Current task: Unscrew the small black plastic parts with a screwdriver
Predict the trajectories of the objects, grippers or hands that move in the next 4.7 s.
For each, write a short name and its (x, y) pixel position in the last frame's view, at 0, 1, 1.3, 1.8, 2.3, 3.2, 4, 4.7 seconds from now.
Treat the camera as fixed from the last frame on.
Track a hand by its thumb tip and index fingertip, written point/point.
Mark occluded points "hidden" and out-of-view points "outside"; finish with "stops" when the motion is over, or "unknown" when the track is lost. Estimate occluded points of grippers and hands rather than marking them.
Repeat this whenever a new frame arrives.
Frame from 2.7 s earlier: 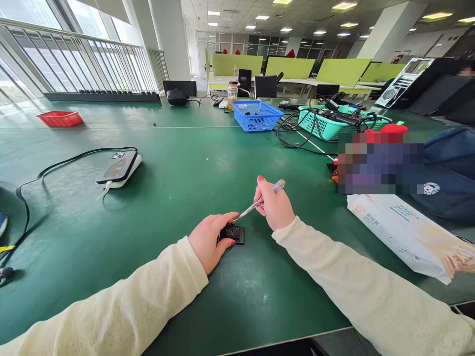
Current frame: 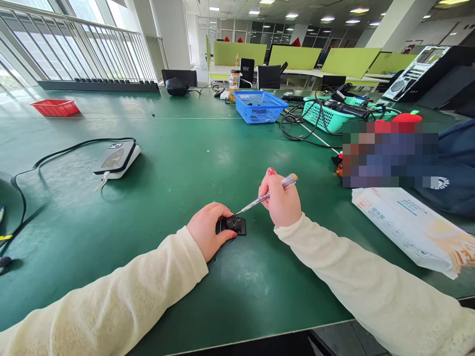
clear-handled screwdriver: (266, 196) (266, 197) (264, 195) (267, 196) (270, 202) (271, 198) (261, 196) (254, 194)
right hand: (267, 164)/(265, 198) (268, 166)/(264, 198) (261, 163)/(263, 195) (265, 165)/(264, 197) (268, 178)/(264, 206) (275, 171)/(267, 200) (258, 162)/(263, 190) (268, 158)/(257, 178)

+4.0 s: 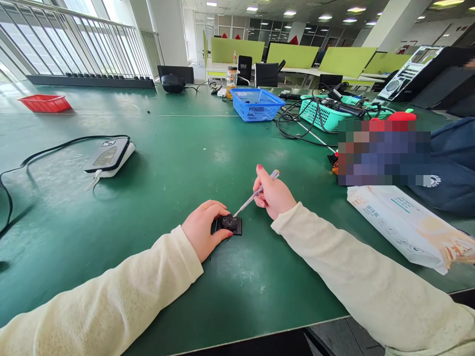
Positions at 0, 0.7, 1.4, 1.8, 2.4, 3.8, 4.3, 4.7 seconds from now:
clear-handled screwdriver: (256, 194) (250, 192) (248, 191) (251, 190) (255, 195) (245, 192) (248, 195) (247, 198)
black plastic insert with copper contacts: (229, 223) (229, 221) (229, 223) (229, 221) (230, 222) (229, 221) (232, 259) (232, 259)
right hand: (254, 159)/(259, 187) (264, 154)/(253, 175) (253, 172)/(254, 169) (259, 166)/(261, 166) (263, 163)/(264, 164) (250, 168)/(253, 168) (254, 166)/(254, 164) (247, 189)/(246, 178)

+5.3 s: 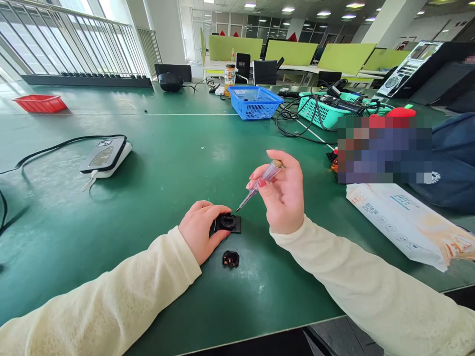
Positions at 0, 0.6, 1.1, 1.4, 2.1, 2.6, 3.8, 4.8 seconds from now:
clear-handled screwdriver: (259, 185) (247, 192) (246, 189) (248, 189) (243, 200) (244, 209) (243, 201) (262, 182)
black plastic base plate: (226, 224) (225, 225) (226, 222) (225, 222) (226, 221) (220, 222) (223, 221) (191, 214)
square black plastic housing: (228, 222) (227, 222) (230, 219) (229, 219) (230, 218) (226, 219) (229, 218) (220, 212)
left hand: (224, 228)/(229, 212) (224, 228)/(229, 211) (223, 227)/(229, 209) (224, 227)/(229, 209) (221, 228)/(228, 208) (220, 227)/(227, 207) (216, 223)/(227, 204) (180, 217)/(194, 197)
right hand: (256, 180)/(264, 156) (244, 189)/(245, 168) (245, 184)/(243, 165) (246, 184)/(249, 164) (235, 202)/(233, 182) (234, 213)/(239, 196) (234, 203)/(240, 185) (267, 153)/(272, 156)

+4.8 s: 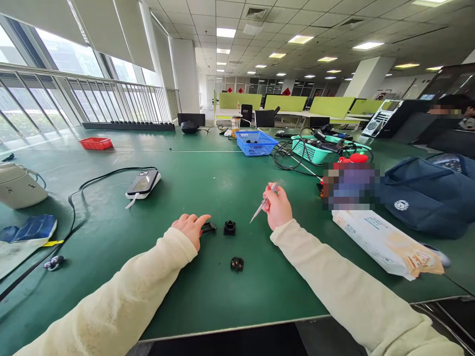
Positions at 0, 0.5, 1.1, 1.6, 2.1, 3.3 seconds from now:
black plastic base plate: (208, 228) (204, 228) (203, 225) (197, 225) (129, 207) (121, 211)
left hand: (198, 231)/(210, 215) (246, 281)/(246, 235) (235, 237)/(237, 232) (211, 229)/(210, 226) (140, 202)/(135, 206) (126, 208)/(127, 197)
right hand: (265, 183)/(270, 185) (264, 183)/(269, 183) (260, 186)/(264, 185) (257, 189)/(260, 189) (255, 191)/(256, 190) (262, 189)/(268, 183)

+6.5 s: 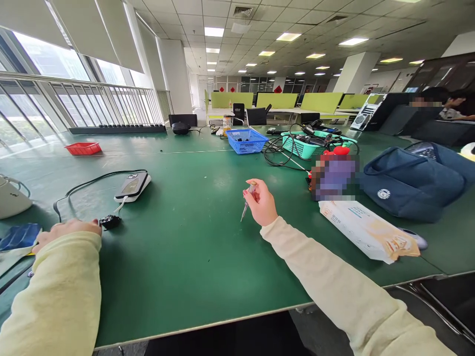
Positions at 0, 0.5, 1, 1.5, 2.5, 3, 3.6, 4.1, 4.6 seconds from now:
black plastic base plate: (111, 222) (111, 222) (111, 222) (115, 216) (113, 222) (110, 220) (141, 205) (226, 225) (221, 226)
left hand: (103, 219)/(78, 224) (107, 226)/(82, 226) (97, 227)/(79, 229) (116, 213)/(113, 210) (117, 219)/(117, 209) (116, 219)/(110, 216) (146, 205)/(141, 202) (231, 233)/(230, 220) (226, 233)/(221, 221)
right hand: (243, 191)/(245, 184) (243, 191)/(246, 185) (243, 192)/(246, 185) (243, 192)/(247, 184) (243, 191)/(247, 185) (243, 191)/(247, 185) (243, 191)/(247, 184) (251, 183)/(262, 187) (243, 191)/(253, 190)

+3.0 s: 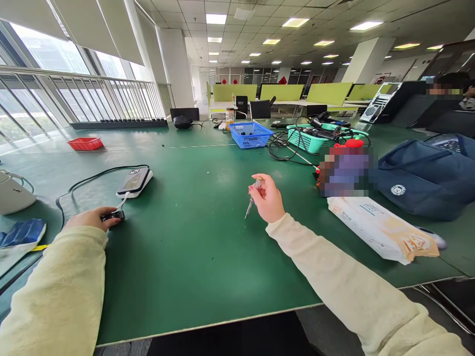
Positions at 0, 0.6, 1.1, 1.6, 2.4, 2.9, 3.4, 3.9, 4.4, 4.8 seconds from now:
clear-handled screwdriver: (252, 200) (251, 200) (256, 195) (247, 198) (248, 197) (246, 198) (246, 198) (242, 201) (241, 207) (240, 210)
black plastic base plate: (113, 216) (142, 201) (230, 222) (225, 222) stops
black plastic insert with copper contacts: hidden hidden (230, 219) (226, 220) (226, 220) (226, 219) (225, 220) (225, 219) (224, 222) (229, 242)
left hand: (118, 215)/(112, 212) (148, 201)/(142, 198) (235, 229)/(234, 216) (230, 230)/(225, 217) (229, 228)/(225, 216) (227, 224)/(227, 214) (227, 225)/(226, 215) (228, 226)/(226, 215) stops
right hand: (248, 187)/(251, 180) (248, 187)/(251, 180) (257, 178)/(268, 183) (248, 187)/(258, 186) (247, 188)/(257, 185) (240, 193)/(252, 187) (243, 187)/(254, 184) (244, 187)/(251, 190) (242, 190)/(248, 194) (243, 188)/(246, 190)

